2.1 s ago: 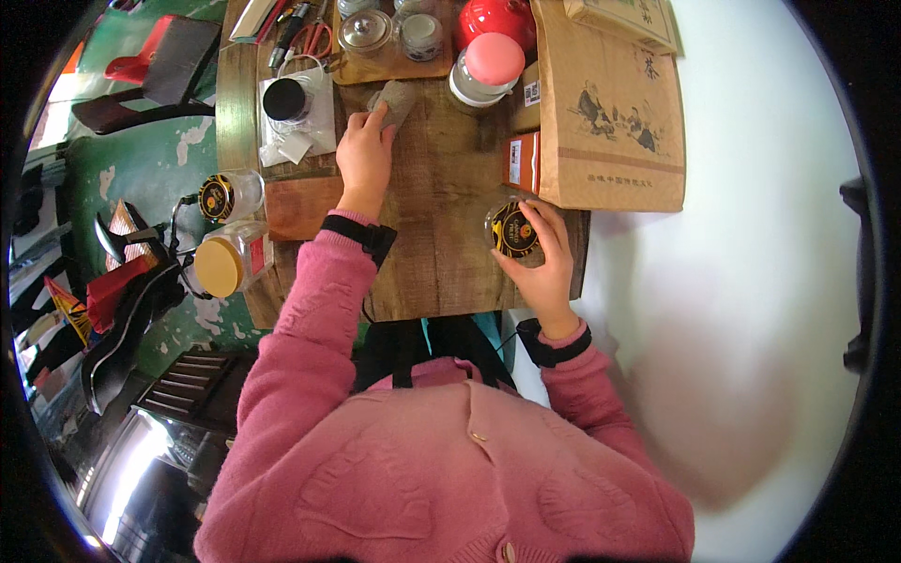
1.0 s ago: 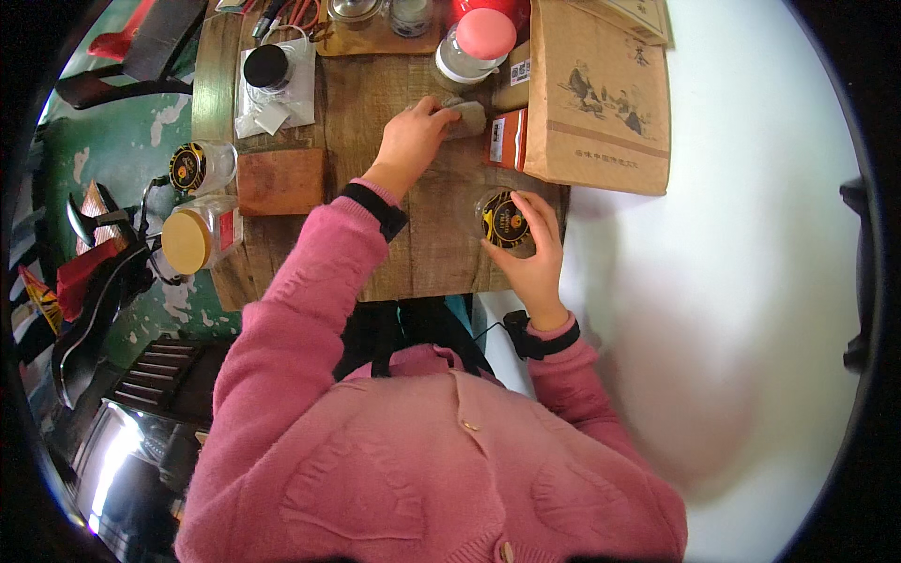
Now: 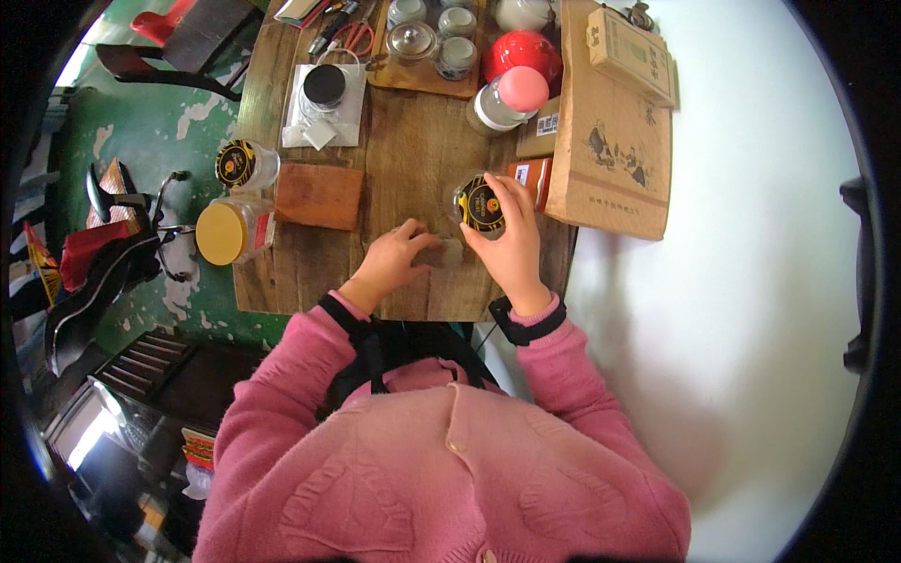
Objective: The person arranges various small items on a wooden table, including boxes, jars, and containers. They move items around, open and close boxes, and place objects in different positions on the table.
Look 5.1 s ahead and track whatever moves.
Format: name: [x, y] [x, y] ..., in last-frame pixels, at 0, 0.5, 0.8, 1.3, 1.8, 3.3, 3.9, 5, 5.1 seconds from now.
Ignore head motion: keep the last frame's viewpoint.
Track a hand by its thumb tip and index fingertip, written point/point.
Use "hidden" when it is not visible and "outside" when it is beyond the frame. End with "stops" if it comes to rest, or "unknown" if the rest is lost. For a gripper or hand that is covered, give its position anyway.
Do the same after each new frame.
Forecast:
clear jar with black-and-gold lid: [479, 203] [477, 171] [483, 162] [483, 157] [495, 159] stops
clear jar with yellow lid: [234, 229] [234, 229] [234, 229] [234, 229] [234, 229] [347, 180] [441, 100] [452, 110] [454, 113]
left hand: [424, 265]/[437, 241] [454, 215]/[447, 162] [457, 204]/[451, 153] [452, 199]/[449, 150] [362, 236]/[357, 207] [323, 232]/[306, 142] [431, 122]/[470, 55] [433, 131]/[480, 69] [436, 134]/[480, 72]
right hand: [470, 224]/[490, 176] [467, 183]/[494, 140] [470, 173]/[498, 130] [468, 172]/[498, 127] [460, 242]/[486, 192] [458, 225]/[481, 187] [488, 177]/[504, 142] [479, 188]/[488, 152] [478, 190]/[488, 155]

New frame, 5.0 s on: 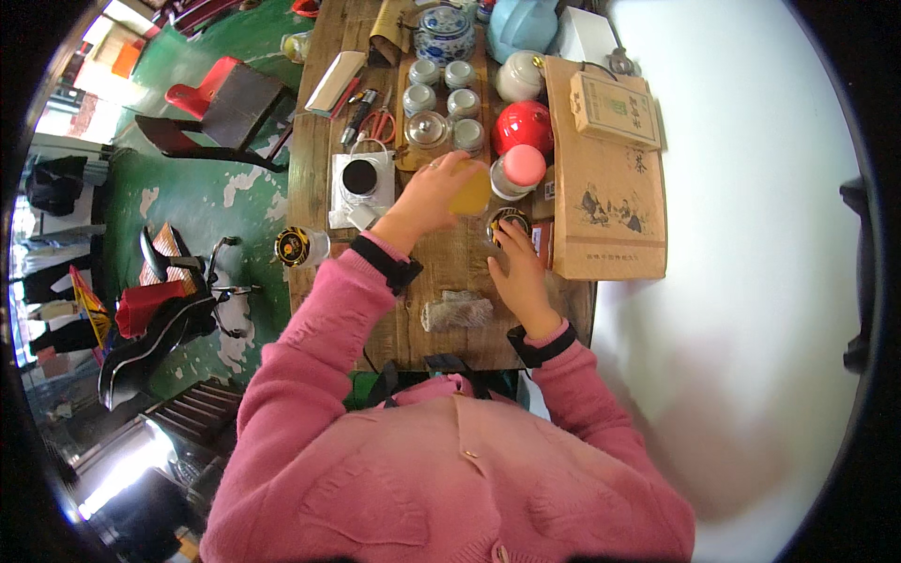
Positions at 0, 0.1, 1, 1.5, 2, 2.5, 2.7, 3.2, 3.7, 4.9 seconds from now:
small jar with plain black lid: [359, 179] [359, 179] [359, 179] [359, 179] [358, 176] [439, 170] [461, 176] stops
clear jar with black-and-gold lid: [300, 246] [300, 246] [300, 246] [300, 246] [300, 246] [300, 246] [300, 246] [300, 246] [300, 246] [357, 256]
left hand: [452, 218]/[481, 163] [455, 220]/[482, 166] [458, 222]/[427, 183] [405, 190]/[380, 163] [371, 186]/[339, 159] [449, 192]/[428, 138] [471, 197]/[454, 146] [477, 202]/[456, 144] [337, 242]/[311, 206] [366, 288]/[338, 239]
right hand: [493, 260]/[497, 230] [492, 262]/[497, 233] [473, 254]/[481, 208] [467, 248]/[472, 200] [477, 245]/[487, 200] [483, 256]/[493, 216] [487, 260]/[497, 220] [488, 263]/[498, 223] [472, 277]/[480, 238] [473, 325]/[488, 293]

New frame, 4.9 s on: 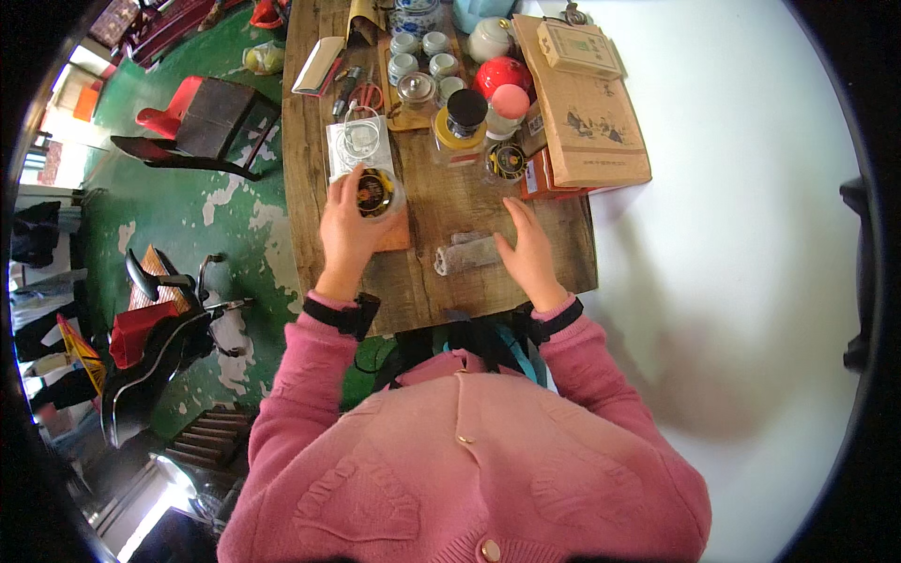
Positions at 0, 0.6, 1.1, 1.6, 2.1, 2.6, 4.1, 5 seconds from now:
clear jar with black-and-gold lid: [374, 193] [461, 179] [461, 176] [462, 173] [460, 174] [463, 174] stops
left hand: [392, 212]/[361, 165] [481, 198]/[457, 154] [481, 194]/[460, 151] [477, 192]/[452, 152] [473, 192]/[441, 164] [474, 191]/[442, 166] [408, 202]/[381, 183] [342, 233]/[333, 232]
right hand: [500, 235]/[509, 199] [526, 236]/[533, 202] [518, 214]/[524, 181] [499, 177]/[502, 144] [503, 175]/[503, 143] [499, 177]/[500, 146] [473, 206]/[467, 176] [400, 238]/[404, 209]

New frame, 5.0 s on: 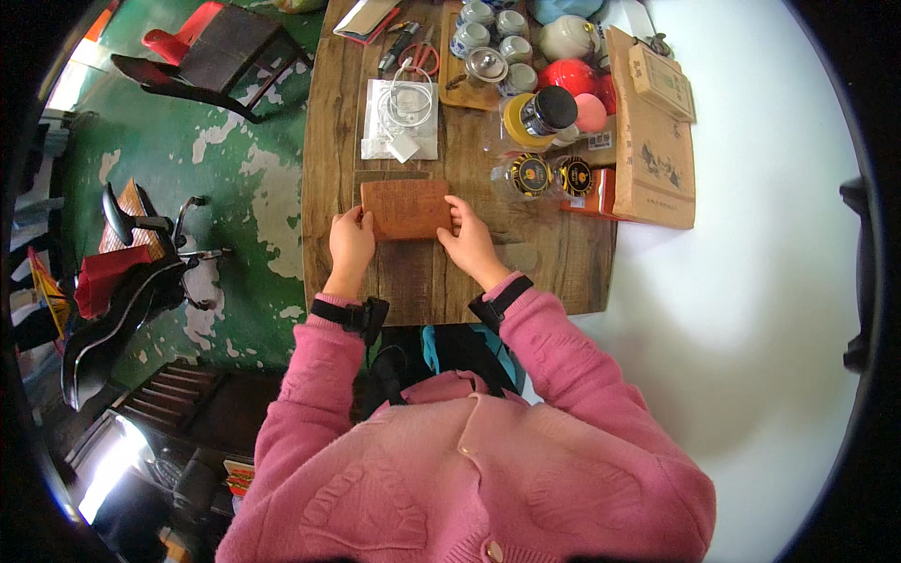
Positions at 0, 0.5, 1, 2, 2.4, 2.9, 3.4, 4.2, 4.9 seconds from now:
reddish-brown wooden box: [405, 208] [430, 194] [590, 173] [653, 138] [654, 138] [663, 136] stops
left hand: [370, 211]/[357, 206] [386, 203]/[374, 191] [582, 192]/[566, 149] [656, 150]/[647, 121] [653, 149]/[649, 120] [664, 183]/[667, 155] [662, 179]/[667, 147] [504, 128]/[503, 114] [385, 60]/[377, 59]
right hand: [437, 230]/[447, 197] [486, 234]/[507, 191] [657, 234]/[675, 209] [691, 177]/[695, 161] [684, 176]/[691, 157] [676, 194]/[686, 167] [674, 187]/[685, 162] [654, 196]/[661, 168] [525, 186]/[527, 158]

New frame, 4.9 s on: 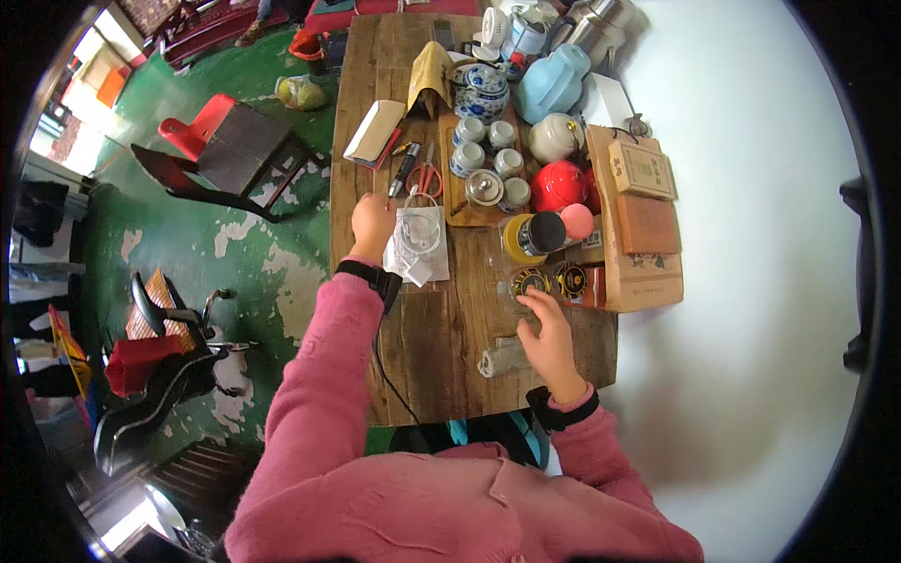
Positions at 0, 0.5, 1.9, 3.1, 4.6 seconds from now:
black and gray torch lighter: [404, 169] [400, 168] [550, 265] [654, 206] [651, 211]
left hand: [393, 200]/[386, 197] [400, 192]/[386, 184] [529, 323]/[521, 303] [649, 216]/[650, 202] [649, 222]/[650, 207]
right hand: [523, 320]/[523, 296] [534, 317]/[532, 296] [612, 356]/[632, 318] [680, 203]/[677, 200] [671, 228]/[673, 212]

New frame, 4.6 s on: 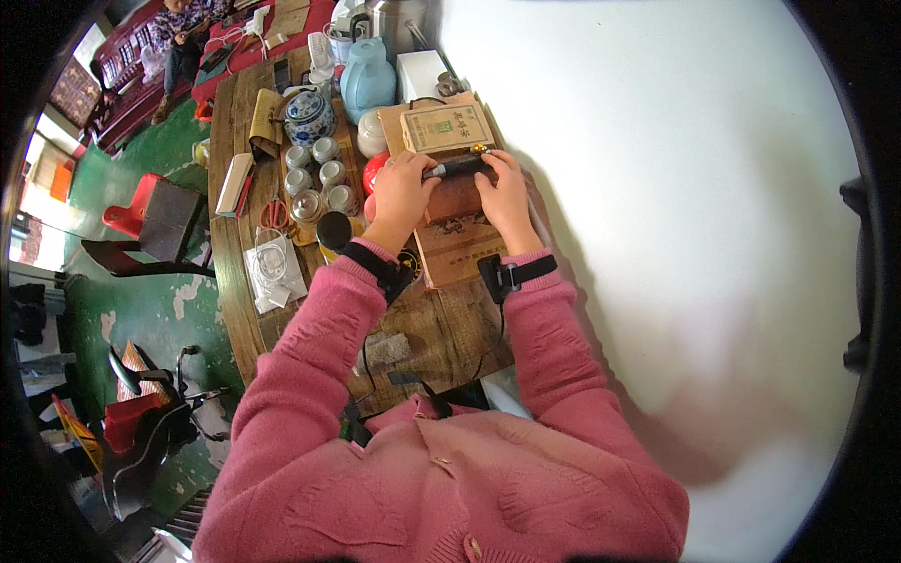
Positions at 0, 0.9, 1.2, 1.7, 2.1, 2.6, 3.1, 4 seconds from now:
white packet with charger and cable: [275, 272] [275, 272] [275, 272] [271, 273] [268, 275] [255, 287] [247, 283] [465, 234]
left hand: [435, 180]/[430, 164] [312, 228]/[307, 217] [240, 282]/[235, 279] [263, 265]/[241, 271] [259, 267]/[248, 279] [239, 281]/[238, 278] [225, 278]/[223, 262] [452, 246]/[455, 227]
right hand: [477, 176]/[484, 157] [412, 225]/[409, 207] [322, 302]/[319, 289] [300, 318]/[300, 308] [294, 318]/[294, 308] [282, 331]/[282, 314] [279, 347]/[275, 309] [508, 256]/[513, 235]

